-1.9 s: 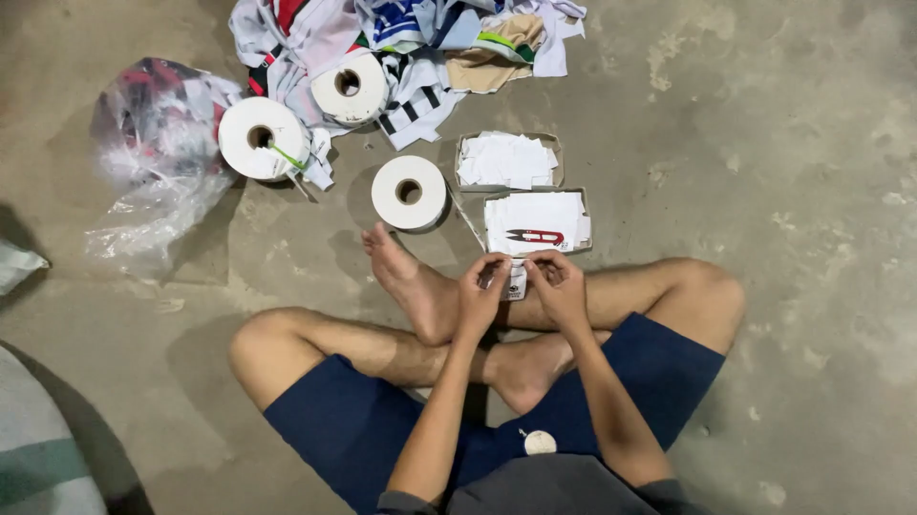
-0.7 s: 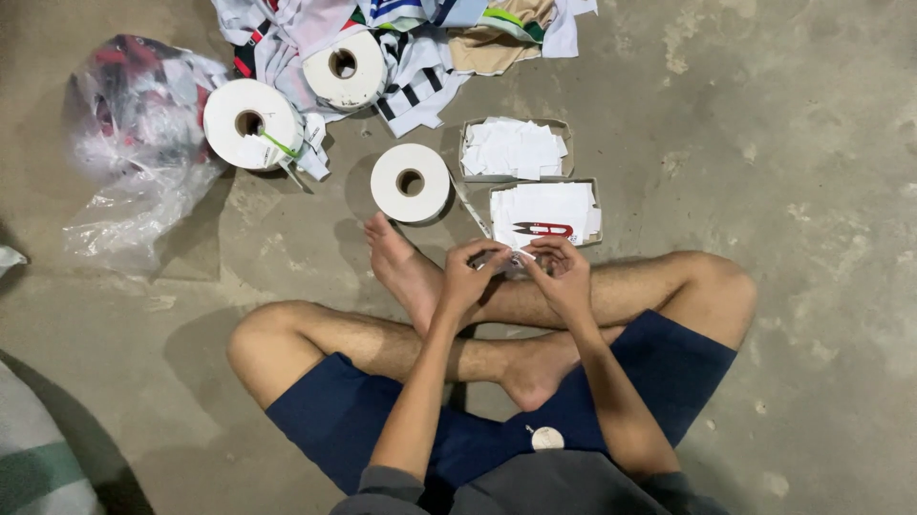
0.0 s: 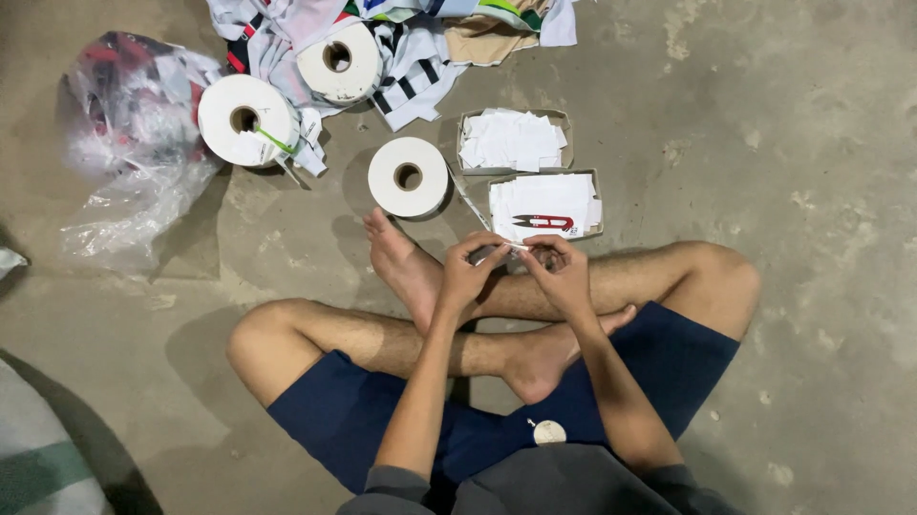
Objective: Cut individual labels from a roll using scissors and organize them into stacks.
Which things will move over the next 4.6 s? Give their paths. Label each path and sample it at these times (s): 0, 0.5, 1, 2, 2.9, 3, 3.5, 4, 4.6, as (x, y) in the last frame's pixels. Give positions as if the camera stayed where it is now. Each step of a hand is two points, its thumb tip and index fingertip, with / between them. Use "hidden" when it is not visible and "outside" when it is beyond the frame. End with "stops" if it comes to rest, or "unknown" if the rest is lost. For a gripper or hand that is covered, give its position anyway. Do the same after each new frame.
red thread snips: (545, 222) (545, 222) (545, 222) (545, 222) (545, 222) (545, 222) (542, 223) (525, 249) (526, 251)
left hand: (510, 248)/(508, 243) (511, 250)/(509, 243) (511, 249)/(509, 241) (508, 245)/(508, 243) (512, 248)/(510, 233) (508, 242)/(505, 234) (430, 226)/(437, 216) (467, 221)/(471, 218) (469, 224)/(476, 220)
right hand: (515, 253)/(524, 241) (517, 250)/(518, 244) (519, 247)/(520, 243) (519, 245)/(515, 243) (523, 245)/(519, 244) (522, 243)/(519, 239) (541, 227)/(548, 221) (508, 256)/(517, 232) (509, 255)/(518, 245)

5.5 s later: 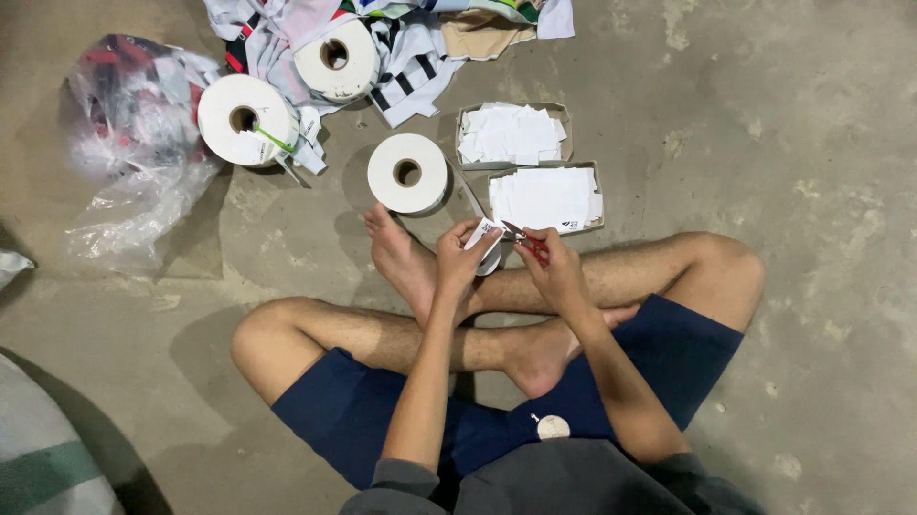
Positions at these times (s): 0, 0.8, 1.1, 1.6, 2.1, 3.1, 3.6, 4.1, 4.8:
red thread snips: (529, 240) (531, 240) (529, 242) (528, 245) (555, 208) hidden hidden (545, 197) (545, 197)
cut white printed label: hidden hidden hidden hidden hidden (554, 180) (561, 124) stops
left hand: (502, 230)/(488, 220) (505, 234)/(496, 227) (504, 236)/(495, 229) (514, 246)/(507, 234) (504, 239)/(501, 238) (484, 230)/(481, 217) (485, 223)/(483, 205) (499, 239)/(500, 224) (488, 234)/(488, 206)
right hand: (514, 246)/(527, 237) (517, 247)/(532, 240) (520, 249)/(531, 243) (516, 254)/(527, 243) (533, 221)/(565, 191) (545, 202)/(547, 197) (548, 159)/(541, 161) (511, 256)/(512, 247) (528, 144)/(540, 147)

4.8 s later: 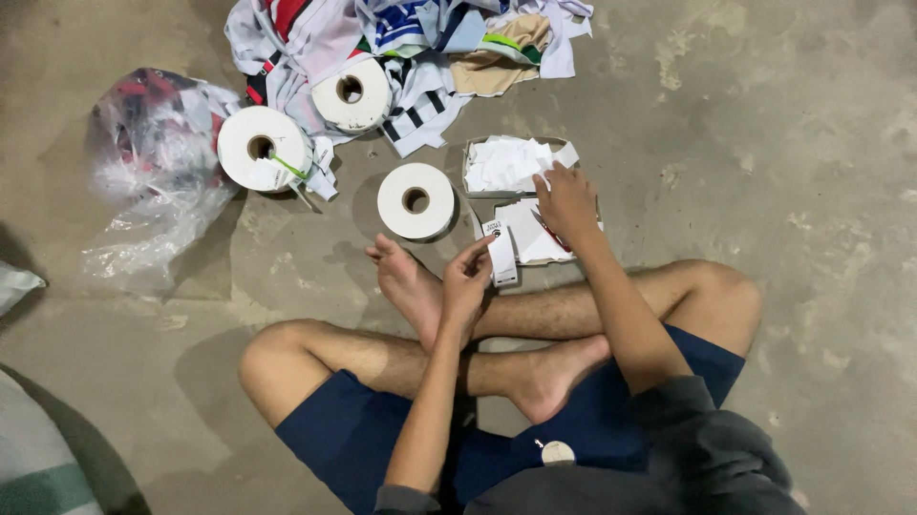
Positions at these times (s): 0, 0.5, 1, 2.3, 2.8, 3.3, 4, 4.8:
cut white printed label: (562, 159) (526, 149) stops
left hand: (494, 262)/(494, 236) (493, 254)/(496, 243) (496, 258)/(501, 249) (514, 274)/(512, 262) (513, 275)/(513, 264) (505, 259)/(498, 247) (517, 271)/(513, 268) (451, 227)/(438, 189)
right hand: (533, 176)/(544, 179) (553, 161)/(531, 158) (523, 246)/(523, 235) (543, 254)/(554, 249) (549, 252)/(559, 252) (531, 257)/(555, 236) (533, 252)/(531, 250) (563, 247)/(555, 253)

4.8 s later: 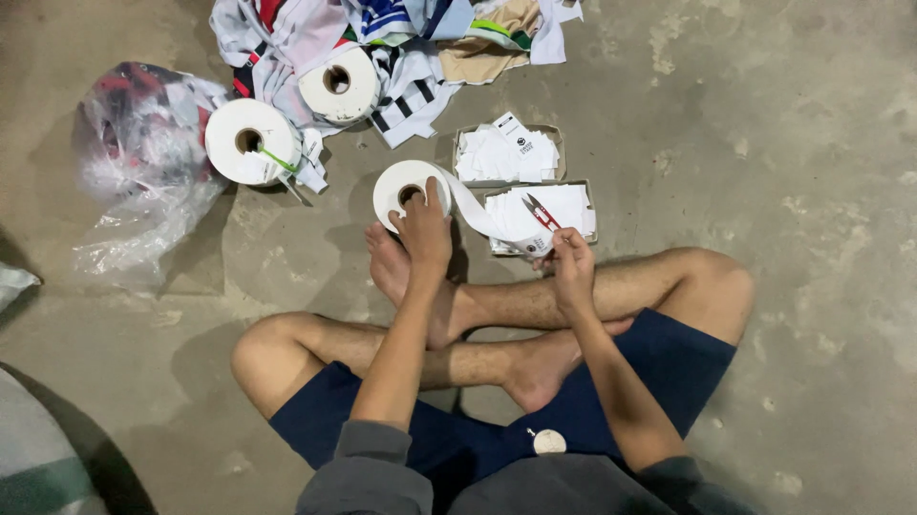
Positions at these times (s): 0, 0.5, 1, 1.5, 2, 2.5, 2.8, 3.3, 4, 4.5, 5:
white label roll: (411, 197) (408, 202) (425, 206) (436, 210) (441, 209) (423, 210) stops
left hand: (443, 218)/(429, 180) (421, 240)/(427, 186) (438, 242)/(440, 183) (451, 240)/(452, 178) (480, 218)/(453, 184) (509, 228)/(491, 189) (520, 245)/(517, 237) (519, 251)/(492, 244) (515, 253)/(508, 243) (514, 250)/(506, 238) (503, 246)/(501, 242)
right hand: (555, 236)/(548, 243) (586, 219)/(575, 235) (588, 222)/(580, 242) (587, 229)/(576, 240) (589, 221)/(571, 224) (572, 225)/(563, 230) (536, 238)/(536, 233) (533, 244)/(541, 243) (525, 245)/(534, 239) (517, 245)/(518, 236) (513, 251)/(516, 241)

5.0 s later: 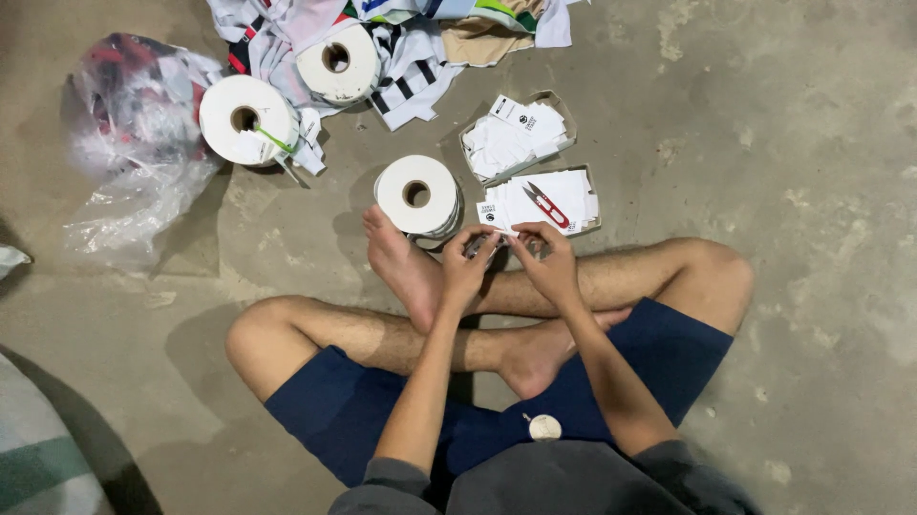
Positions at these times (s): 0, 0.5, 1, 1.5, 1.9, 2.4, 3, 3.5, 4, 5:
red thread snips: (546, 205) (546, 205) (546, 205) (546, 205) (546, 205) (546, 205) (546, 205) (548, 208) (524, 241) (526, 241)
left hand: (499, 235)/(497, 231) (501, 238)/(500, 229) (502, 235)/(503, 230) (500, 234)/(503, 231) (503, 236)/(505, 233) (502, 233)/(503, 230) (494, 230)/(495, 228) (465, 226)/(466, 222) (472, 224)/(472, 220) (487, 227)/(486, 223)
right hand: (510, 240)/(513, 230) (509, 241)/(512, 233) (511, 238)/(512, 235) (512, 237)/(514, 234) (507, 242)/(511, 237) (514, 239)/(515, 237) (517, 236)/(522, 225) (551, 213)/(551, 212) (511, 248)/(521, 232) (511, 249)/(525, 241)

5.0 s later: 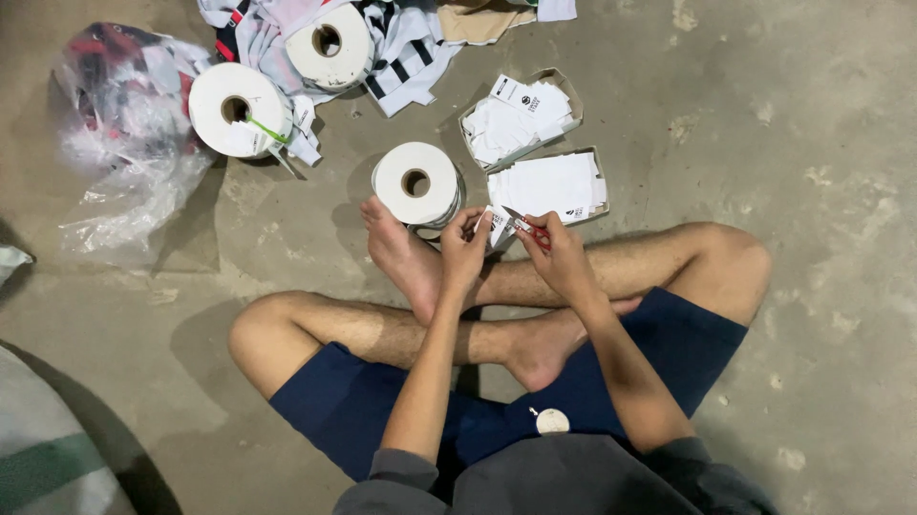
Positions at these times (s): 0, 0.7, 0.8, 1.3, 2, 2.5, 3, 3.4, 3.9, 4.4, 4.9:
cut white printed label: hidden hidden hidden hidden hidden hidden hidden (509, 233) (561, 177) (556, 97) (513, 129)
left hand: (489, 213)/(488, 208) (490, 213)/(488, 207) (490, 213)/(488, 208) (498, 217)/(493, 208) (499, 217)/(496, 210) (505, 222)/(500, 215) (500, 215)/(502, 214) (505, 220)/(505, 219) (490, 210)/(489, 210) (470, 210)/(471, 211) (473, 210)/(477, 212)
right hand: (514, 235)/(528, 227) (519, 233)/(529, 227) (519, 235)/(529, 228) (518, 234)/(531, 229) (519, 236)/(532, 229) (532, 224)/(543, 219) (517, 231)/(519, 225) (515, 231)/(521, 223) (573, 179)/(576, 178) (574, 87)/(577, 87) (541, 110)/(544, 111)

